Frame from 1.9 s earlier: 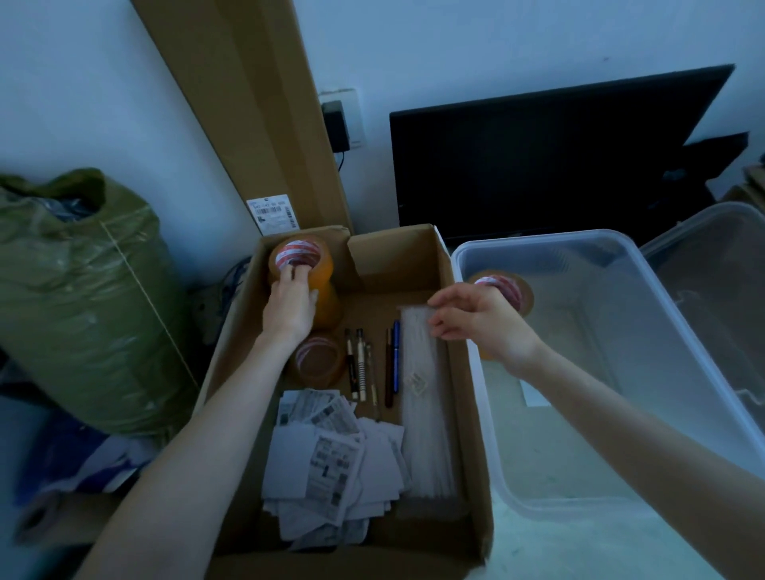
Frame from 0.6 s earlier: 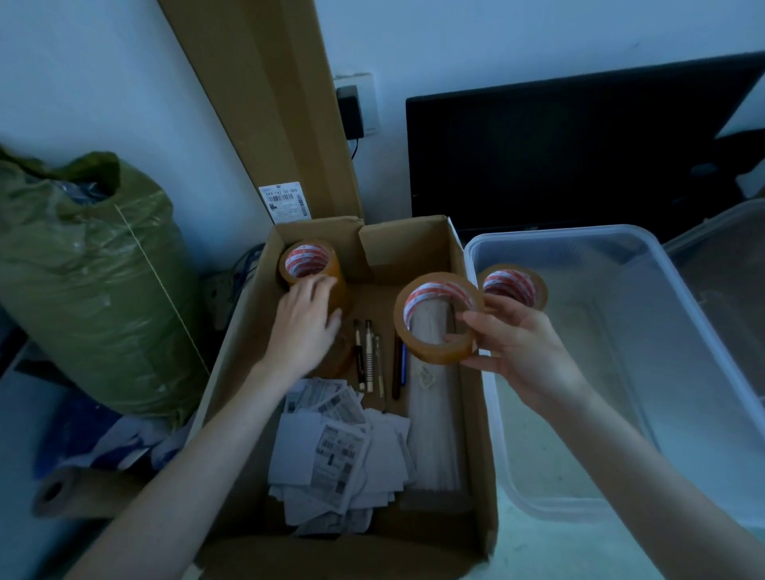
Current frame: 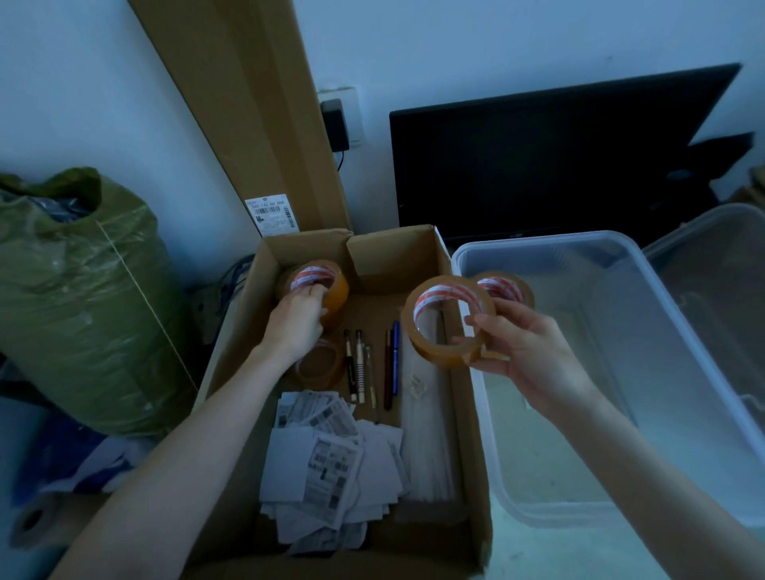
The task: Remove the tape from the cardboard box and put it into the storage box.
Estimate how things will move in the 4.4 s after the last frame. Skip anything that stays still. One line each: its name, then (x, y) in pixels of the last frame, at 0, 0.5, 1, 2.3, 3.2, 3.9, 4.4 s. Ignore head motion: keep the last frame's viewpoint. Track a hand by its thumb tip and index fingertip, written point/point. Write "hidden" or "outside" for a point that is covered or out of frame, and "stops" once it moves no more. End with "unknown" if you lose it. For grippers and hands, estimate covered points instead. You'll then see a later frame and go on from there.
roll of brown packing tape: (448, 319) (523, 286) (495, 282) (502, 286) stops
roll of brown packing tape: (314, 287) (393, 329) (395, 339) (526, 378) (514, 405) stops
roll of brown packing tape: hidden (308, 291) (308, 291) (308, 291) (308, 291) (306, 296) (358, 353)
left hand: (320, 314)/(326, 286) (390, 377)/(399, 350) (393, 393)/(398, 359) (433, 381)/(438, 355) (380, 355)/(379, 334) (307, 313)/(306, 303) (343, 403)/(350, 380)
right hand: (478, 317)/(470, 304) (560, 286)/(542, 288) (519, 271)/(520, 267) (544, 359)/(529, 362) (522, 342)/(510, 342) (443, 339)/(429, 336) (396, 351)/(397, 339)

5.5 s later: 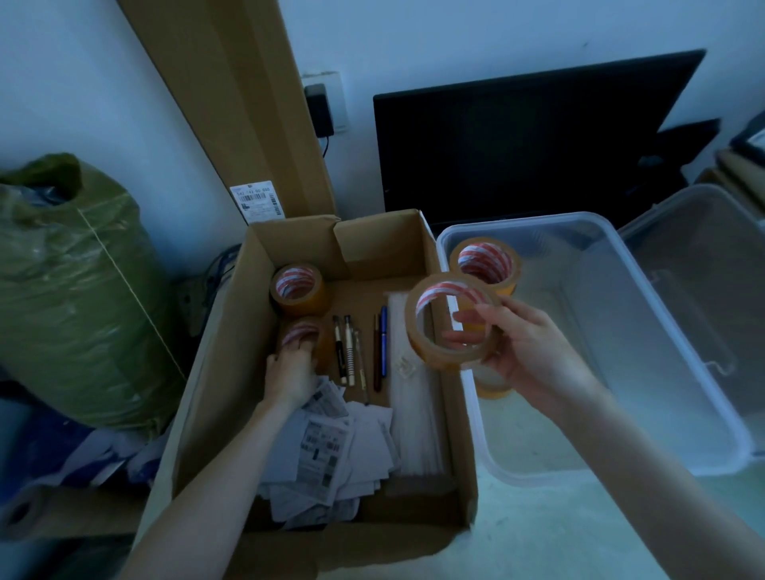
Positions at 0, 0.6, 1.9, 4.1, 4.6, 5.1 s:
roll of brown packing tape: (453, 319) (499, 347) (506, 374) stops
roll of brown packing tape: (304, 338) (375, 301) (514, 331) (504, 356) stops
roll of brown packing tape: (298, 287) (298, 287) (298, 287) (329, 323) (374, 337) (400, 324)
left hand: (315, 362)/(315, 343) (369, 338)/(372, 315) (456, 346)/(467, 328) (285, 379)/(314, 343) (321, 357)/(323, 318) (308, 320)/(306, 308)
right hand: (479, 306)/(462, 297) (517, 324)/(514, 328) (536, 318)/(543, 336) (384, 321)/(380, 311) (397, 327)/(397, 312) (423, 314)/(421, 300)

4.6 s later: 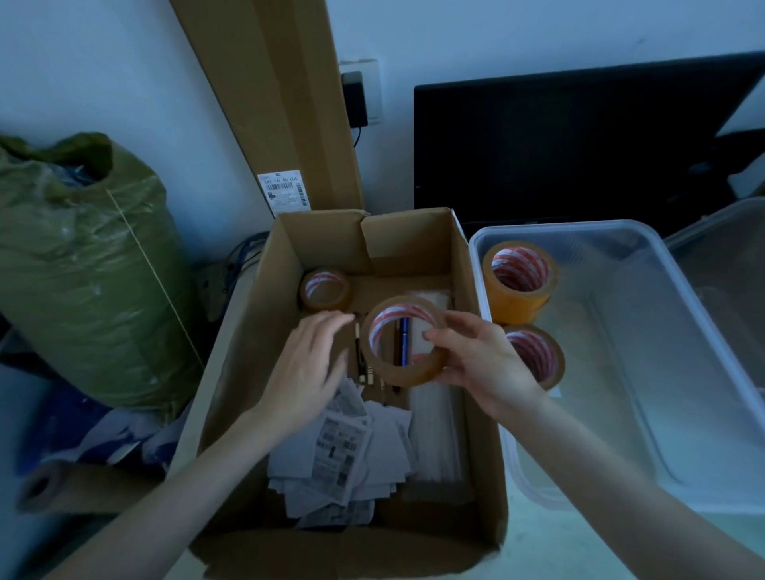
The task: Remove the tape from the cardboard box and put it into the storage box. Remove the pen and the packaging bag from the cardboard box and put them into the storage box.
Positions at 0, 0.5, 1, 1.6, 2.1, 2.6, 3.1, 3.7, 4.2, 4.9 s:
roll of brown packing tape: (404, 340) (432, 326) (453, 325) (555, 333) (526, 347) (526, 361) stops
roll of brown packing tape: (325, 289) (324, 289) (344, 307) (426, 319) (442, 324) (484, 324) (546, 331) (534, 336) stops
long clear plastic packaging bag: (435, 404) (435, 404) (435, 404) (435, 404) (435, 404) (435, 404) (435, 404) (435, 404) (435, 404) (414, 390)
left hand: (347, 356)/(351, 316) (329, 315)/(327, 302) (360, 329)/(360, 317) (443, 365)/(439, 340) (455, 369)/(451, 345) (447, 378)/(483, 355) (497, 369)/(503, 349) (437, 367)/(442, 348) (422, 389)/(412, 397) (406, 361)/(421, 362)
right hand: (428, 332)/(428, 315) (458, 320)/(455, 304) (482, 319)/(482, 298) (587, 326)/(576, 310) (555, 333)/(545, 324) (544, 320)/(542, 292) (583, 313)/(580, 328) (566, 316)/(550, 309) (559, 326)/(558, 306) (562, 349)/(561, 338)

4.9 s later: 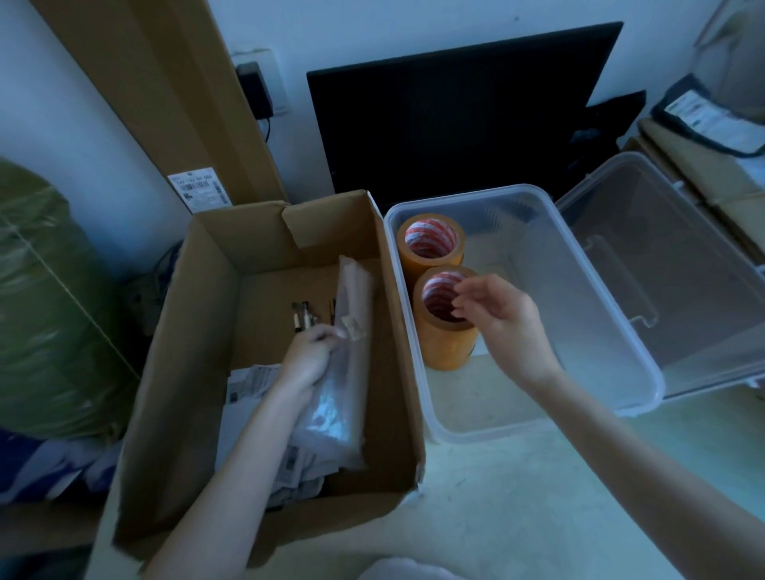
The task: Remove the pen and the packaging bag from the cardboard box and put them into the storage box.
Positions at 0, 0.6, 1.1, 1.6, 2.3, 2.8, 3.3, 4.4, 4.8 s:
long clear plastic packaging bag: (343, 365) (425, 338) (545, 305) (518, 339) stops
blue pen and dark red pen pair: (344, 322) (344, 322) (344, 322) (344, 322) (344, 322) (344, 322) (341, 321) (421, 341) (445, 321)
left hand: (335, 340)/(349, 338) (395, 308)/(412, 304) (455, 313)/(456, 292) (432, 317)/(438, 300) (424, 314)/(434, 299) (333, 323)/(331, 312) (350, 341)/(323, 335) (414, 374)/(423, 385) (344, 320)/(349, 338)
right hand: (463, 303)/(456, 293) (440, 291)/(422, 290) (555, 270)/(541, 269) (509, 316)/(519, 274) (495, 323)/(478, 291) (481, 284)/(471, 280) (464, 319)/(453, 312) (427, 307)/(436, 326) (470, 291)/(465, 293)

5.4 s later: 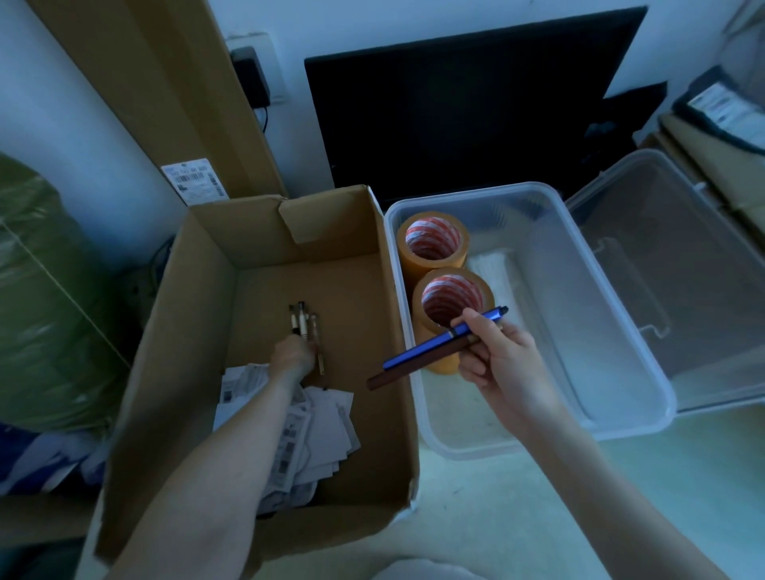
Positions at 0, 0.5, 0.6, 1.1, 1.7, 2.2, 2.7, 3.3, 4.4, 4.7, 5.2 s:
blue pen and dark red pen pair: (438, 347) (484, 310) (503, 294) (507, 308) (487, 345) stops
black and white pen pair: (299, 323) (316, 300) (331, 306) (360, 301) (375, 287) (450, 316) (513, 288) (500, 321) (504, 337) stops
thin clear pen: (318, 344) (318, 344) (318, 344) (318, 344) (318, 344) (318, 344) (318, 344) (318, 338) (439, 346) (489, 319) (498, 308)
left hand: (311, 341)/(305, 355) (320, 313)/(326, 316) (335, 323)/(344, 328) (363, 323)/(376, 330) (374, 313)/(388, 313) (445, 342)/(447, 362) (371, 323)/(385, 331) (318, 348)/(311, 350) (412, 388)/(413, 387) (426, 386)/(425, 393) (370, 376)/(376, 375)
right hand: (465, 313)/(453, 322) (512, 270)/(509, 291) (528, 254)/(532, 275) (487, 271)/(504, 283) (509, 235)/(505, 235) (464, 295)/(469, 315) (508, 256)/(520, 268) (505, 267)/(498, 271) (435, 328)/(421, 338) (487, 275)/(492, 303) (498, 284)/(505, 296)

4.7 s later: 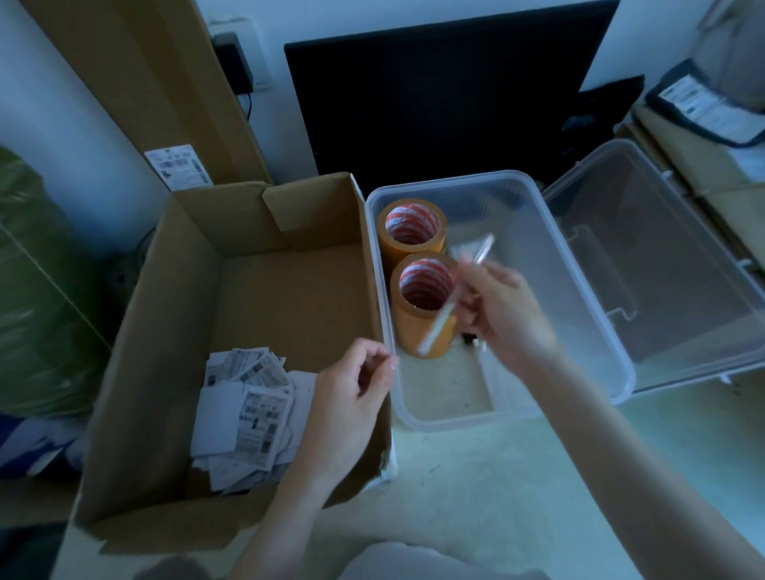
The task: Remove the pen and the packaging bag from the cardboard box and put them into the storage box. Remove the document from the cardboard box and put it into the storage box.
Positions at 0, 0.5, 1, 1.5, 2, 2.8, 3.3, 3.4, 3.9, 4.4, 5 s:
thin clear pen: (455, 295) (476, 293) (473, 315) (473, 315) hidden hidden hidden hidden hidden hidden hidden
bunch of white printed paper labels: (245, 414) (245, 414) (245, 414) (245, 414) (238, 414) (240, 387) (235, 399) (230, 395) (238, 370) (242, 346) (239, 362)
left hand: (397, 361)/(396, 368) (345, 353)/(351, 352) (329, 359)/(338, 359) (267, 356)/(278, 362) (247, 413)/(254, 380) (239, 366)/(228, 382) (197, 365)/(206, 361) (186, 366)/(193, 363) (184, 368)/(191, 364) (171, 377)/(179, 369) (187, 341)/(182, 342)
right hand: (458, 255)/(462, 282) (477, 271)/(483, 282) (484, 283)/(472, 275) (462, 270)/(450, 266) (284, 406)/(274, 402) (300, 386)/(302, 370) (265, 398)/(258, 391) (262, 404)/(254, 394) (278, 382)/(269, 382) (308, 356)/(298, 350) (296, 379)/(288, 382)

